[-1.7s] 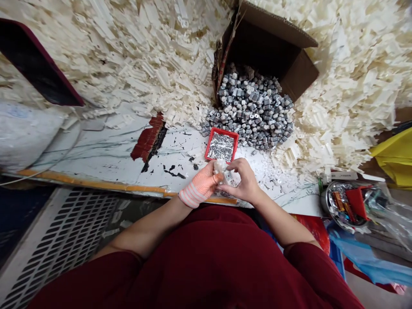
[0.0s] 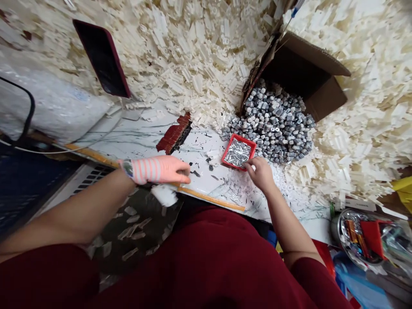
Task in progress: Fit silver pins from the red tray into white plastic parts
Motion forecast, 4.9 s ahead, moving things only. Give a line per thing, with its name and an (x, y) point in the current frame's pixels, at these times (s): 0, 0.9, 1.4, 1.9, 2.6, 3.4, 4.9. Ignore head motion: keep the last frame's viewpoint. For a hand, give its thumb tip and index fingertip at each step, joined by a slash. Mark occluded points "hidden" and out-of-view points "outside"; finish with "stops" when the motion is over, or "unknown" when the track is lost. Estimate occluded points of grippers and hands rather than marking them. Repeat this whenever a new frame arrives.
white plastic part: hidden hidden (230, 168) (231, 170) (233, 175) (234, 181) (237, 184)
silver pin: hidden hidden hidden (245, 156) (240, 168) (238, 169) hidden
right hand: (245, 164)/(244, 166) (243, 152)/(241, 154) (245, 151)/(246, 155) (245, 154)/(245, 154) (243, 167)/(246, 164) (240, 171)/(242, 169) (242, 168)/(233, 171)

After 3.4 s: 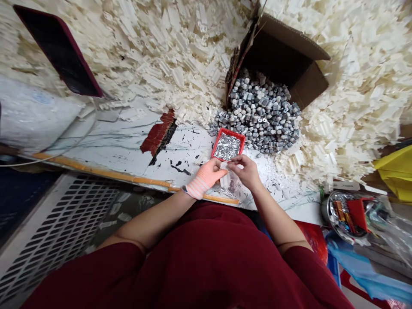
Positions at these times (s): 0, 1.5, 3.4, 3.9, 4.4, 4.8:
white plastic part: (225, 175) (228, 178) (217, 180) (225, 183) (231, 184) (238, 190)
left hand: (229, 171)/(223, 169) (229, 170)/(221, 169) (224, 171)/(220, 174) (230, 177)/(224, 177) (237, 180)/(233, 178) (243, 186)/(239, 183)
right hand: (229, 164)/(232, 162) (230, 161)/(223, 165) (253, 167)/(251, 166) (259, 189)/(257, 184) (252, 188)/(251, 186) (254, 182)/(251, 182)

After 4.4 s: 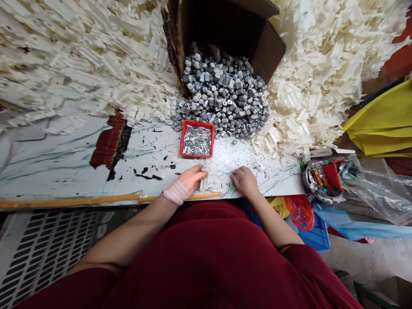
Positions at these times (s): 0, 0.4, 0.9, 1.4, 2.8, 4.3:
white plastic part: (205, 179) (216, 183) (219, 184) (221, 185) (210, 165) hidden
left hand: (210, 173)/(205, 172) (220, 178)/(215, 175) (221, 178)/(216, 177) (222, 179)/(217, 179) (216, 164)/(210, 162) (193, 148)/(194, 146)
right hand: (233, 176)/(232, 174) (231, 170)/(229, 171) (232, 173)/(229, 172) (232, 172)/(230, 173) (219, 165)/(217, 164) (205, 152)/(209, 148)

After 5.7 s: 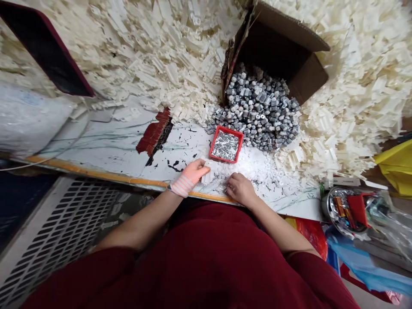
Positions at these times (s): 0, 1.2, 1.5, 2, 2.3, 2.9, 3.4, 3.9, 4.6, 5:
white plastic part: (207, 173) (207, 170) (208, 169) (212, 169) (216, 170) (219, 174) (210, 172) (208, 171) (213, 168) (215, 170)
silver pin: hidden hidden hidden (232, 149) (222, 159) (220, 162) hidden hidden hidden hidden
left hand: (210, 169)/(209, 168) (211, 166)/(210, 164) (213, 165)/(212, 162) (217, 165)/(216, 161) (219, 166)/(215, 163) (221, 170)/(215, 168) (213, 167)/(208, 166) (210, 167)/(206, 167) (214, 164)/(210, 163) (217, 166)/(212, 165)
right hand: (228, 187)/(226, 185) (225, 141)/(228, 141) (228, 142)/(230, 142) (232, 147)/(235, 145) (224, 158)/(226, 154) (221, 164)/(219, 160) (232, 155)/(231, 155) (211, 156)/(213, 154) (222, 150)/(224, 149) (219, 160)/(220, 158)

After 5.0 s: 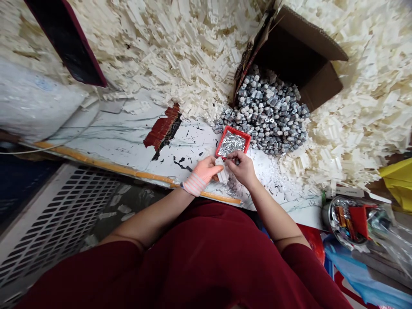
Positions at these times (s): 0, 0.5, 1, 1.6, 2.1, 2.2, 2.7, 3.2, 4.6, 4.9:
white plastic part: (221, 171) (222, 172) (222, 172) (225, 172) (225, 172) (226, 172) (227, 171) (223, 165) (235, 179) (235, 180)
left hand: (224, 166)/(219, 165) (225, 168)/(219, 167) (225, 167)/(219, 166) (228, 167)/(224, 166) (228, 168)/(223, 167) (229, 169)/(224, 167) (229, 168)/(224, 167) (229, 164)/(222, 161) (241, 174)/(237, 171) (241, 175)/(238, 173)
right hand: (227, 161)/(227, 159) (241, 155)/(240, 158) (240, 149)/(239, 151) (229, 163)/(230, 166) (237, 152)/(237, 154) (232, 157)/(233, 159) (239, 155)/(236, 158) (231, 166)/(231, 168) (290, 172)/(287, 173) (275, 169)/(274, 168)

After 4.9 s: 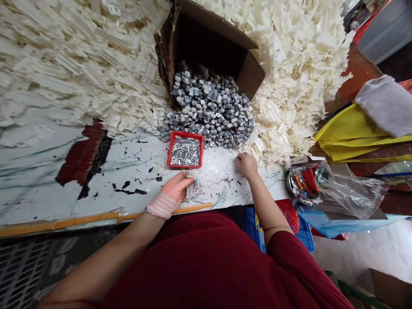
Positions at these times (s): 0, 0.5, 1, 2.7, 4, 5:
right hand: (236, 160)/(236, 160) (207, 165)/(207, 161) (191, 179)/(193, 179) unknown

